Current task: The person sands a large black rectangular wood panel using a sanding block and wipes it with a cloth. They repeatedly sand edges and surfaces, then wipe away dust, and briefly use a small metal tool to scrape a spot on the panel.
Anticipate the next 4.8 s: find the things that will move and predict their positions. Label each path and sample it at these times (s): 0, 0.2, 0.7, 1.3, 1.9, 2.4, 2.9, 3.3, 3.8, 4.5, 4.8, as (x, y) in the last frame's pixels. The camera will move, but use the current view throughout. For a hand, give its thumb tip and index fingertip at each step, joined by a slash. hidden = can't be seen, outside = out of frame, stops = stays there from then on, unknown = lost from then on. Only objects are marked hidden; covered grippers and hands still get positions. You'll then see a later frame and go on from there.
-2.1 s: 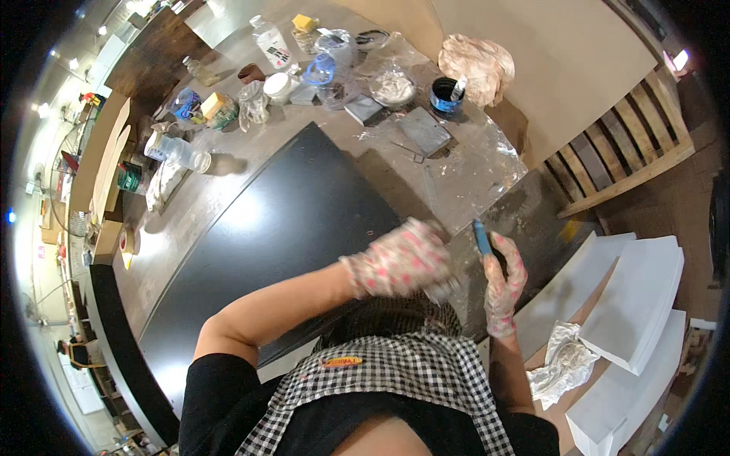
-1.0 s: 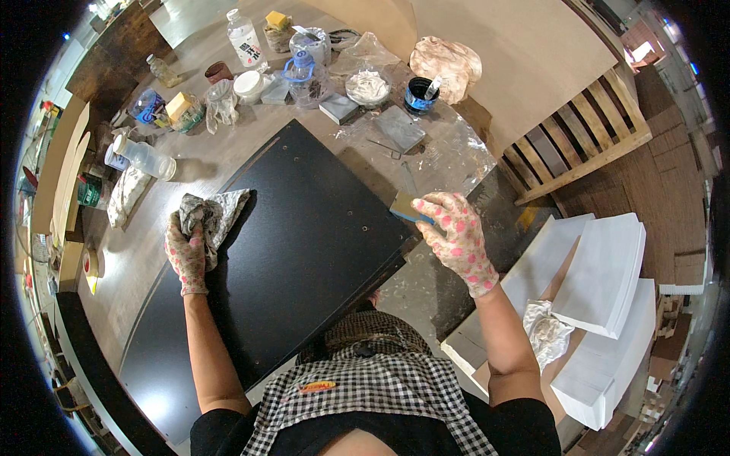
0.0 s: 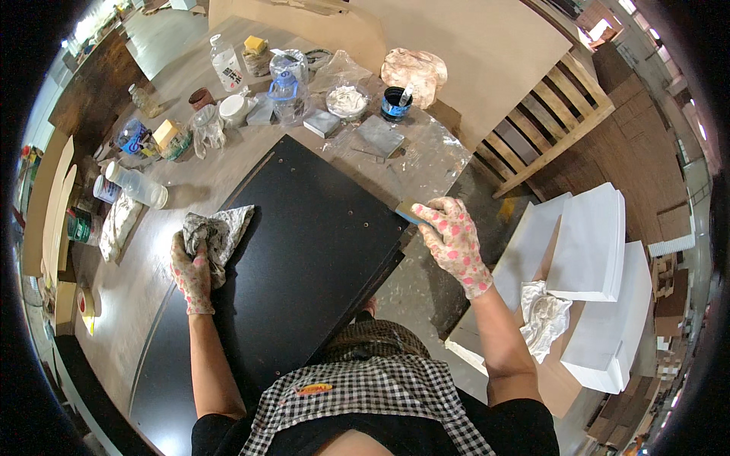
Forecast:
grey crumpled cloth: (217, 233) (218, 231) (219, 233) (220, 235) (219, 235) (217, 231) (215, 226) (213, 225) (212, 225) (174, 295) (163, 319)
blue sanding block: (411, 213) (407, 211) (405, 209) (408, 208) (409, 205) (400, 262) (410, 233) (423, 221) (404, 230) (343, 322) (305, 381)
left hand: (198, 243)/(177, 231) (200, 241)/(179, 229) (200, 243)/(179, 231) (201, 244)/(181, 233) (201, 242)/(179, 231) (199, 238)/(178, 227) (198, 233)/(180, 222) (199, 230)/(184, 219) (195, 231)/(179, 220) (159, 303)/(141, 293) (151, 324)/(135, 316)
right hand: (423, 229)/(418, 209) (420, 226)/(414, 207) (418, 223)/(409, 205) (418, 221)/(408, 204) (419, 221)/(413, 200) (409, 270)/(412, 246) (406, 258)/(416, 237) (414, 244)/(425, 224) (401, 260)/(410, 239) (347, 342)/(349, 327) (321, 375)/(314, 360)

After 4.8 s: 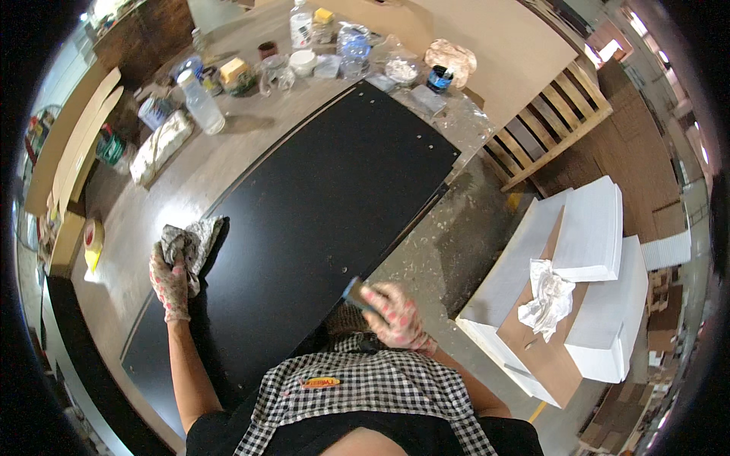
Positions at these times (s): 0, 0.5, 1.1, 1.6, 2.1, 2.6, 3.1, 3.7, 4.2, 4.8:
grey crumpled cloth: (190, 245) (195, 252) (204, 236) (174, 308) (170, 318) (169, 322) (164, 322) (268, 253) (291, 220) (328, 187)
blue sanding block: (359, 295) (345, 301) (285, 375) (238, 432) (227, 449) (233, 436) (272, 389) (463, 153) (445, 143) (438, 149)
left hand: (176, 247)/(158, 239) (178, 260)/(162, 250) (188, 245)/(172, 233) (160, 314)/(147, 294) (157, 322)/(144, 306) (157, 327)/(145, 311) (155, 332)/(136, 308) (244, 269)/(237, 231) (268, 236)/(256, 201) (309, 210)/(294, 172)
right hand: (373, 294)/(377, 264) (357, 331)/(352, 313) (308, 385)/(295, 372) (263, 437)/(243, 431) outside/(227, 454) (251, 443)/(231, 440) (287, 397)/(271, 392) (462, 164)/(465, 145) (457, 153)/(451, 137) (458, 154)/(448, 143)

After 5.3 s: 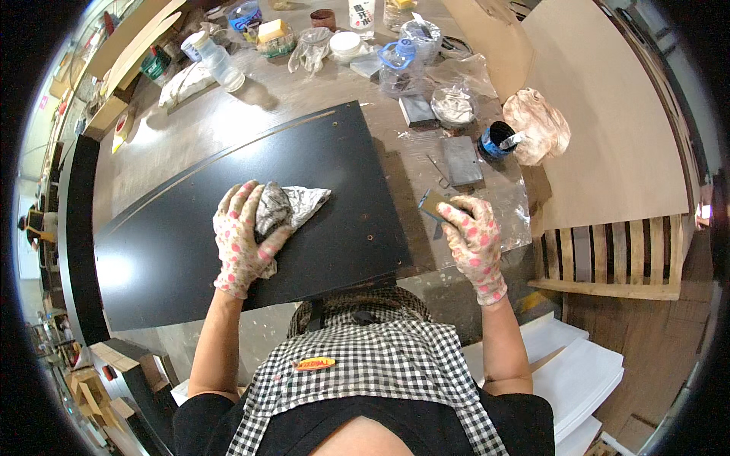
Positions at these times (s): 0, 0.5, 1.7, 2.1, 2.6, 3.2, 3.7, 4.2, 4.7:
grey crumpled cloth: (287, 209) (349, 238) (373, 242) (382, 288) (380, 299) (387, 278) (248, 273) (163, 292) (114, 281)
blue sanding block: (435, 205) (452, 224) (445, 214) (454, 221) (448, 218) (496, 153) (461, 99) (477, 100) (397, 144)
black wood panel with groove: (251, 217) (251, 217) (251, 217) (251, 217) (251, 217) (251, 217) (251, 217) (251, 217) (243, 243)
left hand: (281, 229)/(261, 188) (323, 251)/(345, 214) (357, 270)/(359, 218) (364, 281)/(378, 252) (364, 294)/(382, 269) (360, 294)/(380, 250) (243, 293)/(220, 264) (165, 307)/(145, 294) (112, 296)/(102, 284)
right hand: (444, 228)/(439, 207) (454, 244)/(460, 225) (452, 239)/(457, 216) (456, 244)/(468, 222) (450, 242)/(463, 219) (497, 169)/(506, 151) (459, 107)/(467, 97) (479, 104)/(485, 94) (389, 155)/(402, 134)

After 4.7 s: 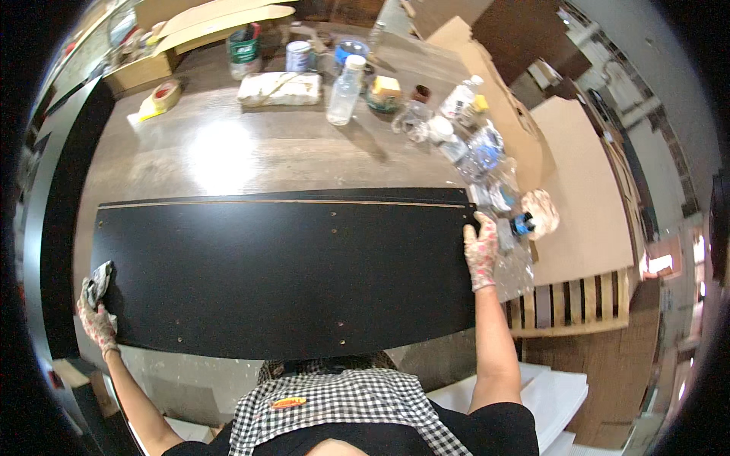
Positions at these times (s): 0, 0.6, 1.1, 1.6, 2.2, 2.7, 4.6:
grey crumpled cloth: (99, 285) (118, 229) (400, 273) (125, 234) (142, 319) (122, 361) (100, 428)
blue sanding block: (474, 219) (512, 214) hidden hidden hidden hidden hidden
black wood panel with groove: (279, 277) (291, 280) (286, 273) (261, 278) (243, 296) (249, 296) (49, 274)
left hand: (94, 303)/(83, 284) (114, 250)/(103, 228) (369, 285)/(394, 245) (125, 249)/(109, 230) (140, 337)/(117, 315) (105, 364)/(120, 357) (95, 428)/(99, 424)
right hand: (468, 225)/(478, 213) (505, 212)/(511, 203) (482, 211)/(483, 195) (427, 245)/(427, 229) (362, 333)/(355, 340) (347, 335)/(335, 346) (53, 263)/(60, 265)

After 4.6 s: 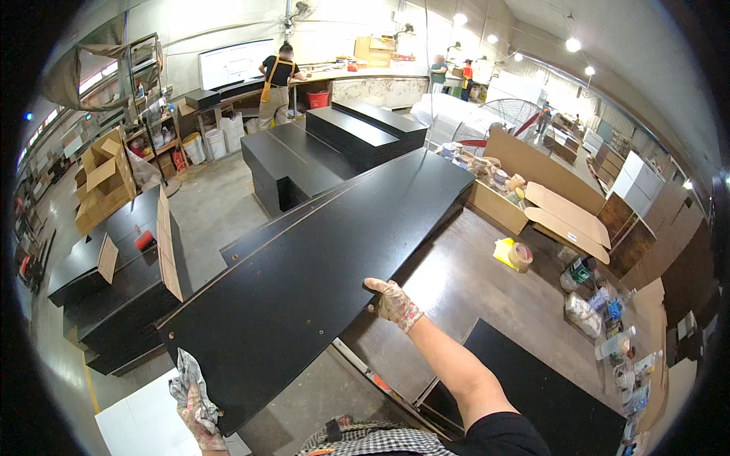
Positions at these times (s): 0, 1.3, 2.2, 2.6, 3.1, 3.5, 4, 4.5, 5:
grey crumpled cloth: (194, 388) (261, 298) (262, 289) (256, 288) (299, 314) (524, 410) (541, 418) (549, 422) (532, 437)
blue sanding block: hidden hidden hidden hidden hidden hidden (624, 436) (629, 410) (546, 374)
black wood panel with groove: (331, 264) (348, 234) (350, 232) (357, 228) (354, 217) stops
left hand: (188, 382)/(193, 380) (263, 301)/(255, 297) (261, 296)/(252, 289) (259, 294)/(251, 287) (293, 321)/(280, 286) (526, 409)/(528, 394) (541, 417)/(547, 404) (541, 427)/(554, 409) (520, 445)/(533, 423)
right hand: (367, 275)/(366, 283) (415, 222)/(412, 235) (403, 230)/(398, 245) (398, 229)/(398, 245) (448, 303)/(438, 308) (621, 392)/(618, 387) (621, 437)/(627, 434) (625, 416)/(632, 406) (546, 383)/(548, 371)

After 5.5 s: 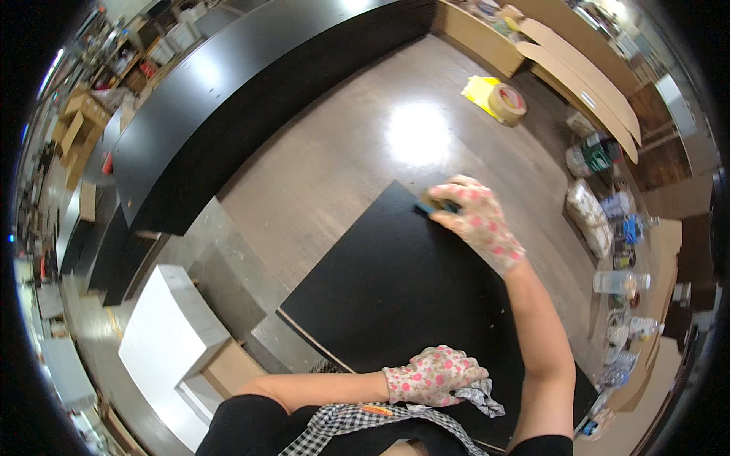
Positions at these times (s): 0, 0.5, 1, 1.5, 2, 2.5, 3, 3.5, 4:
grey crumpled cloth: (479, 396) (479, 395) (372, 250) (398, 305) (396, 306) (380, 297) (417, 305) (487, 355) (486, 355)
blue sanding block: (432, 205) (453, 194) (500, 253) (486, 282) (523, 319) (563, 360) (571, 370) (574, 377) (590, 395)
black wood panel: (439, 313) (439, 313) (438, 336) (444, 354) (446, 363) (421, 352) stops
left hand: (451, 402)/(482, 373) (453, 395)/(478, 370) (362, 260)/(356, 227) (394, 312)/(384, 286) (388, 314)/(382, 287) (370, 300)/(369, 274) (403, 303)/(417, 282) (485, 355)/(495, 337) (482, 355)/(496, 336)
right hand: (426, 209)/(426, 189) (451, 208)/(454, 187) (496, 267)/(509, 241) (478, 290)/(484, 272) (513, 325)/(519, 309) (551, 359)/(559, 349) (567, 377)/(576, 371) (572, 388)/(581, 381) (586, 396)/(591, 395)

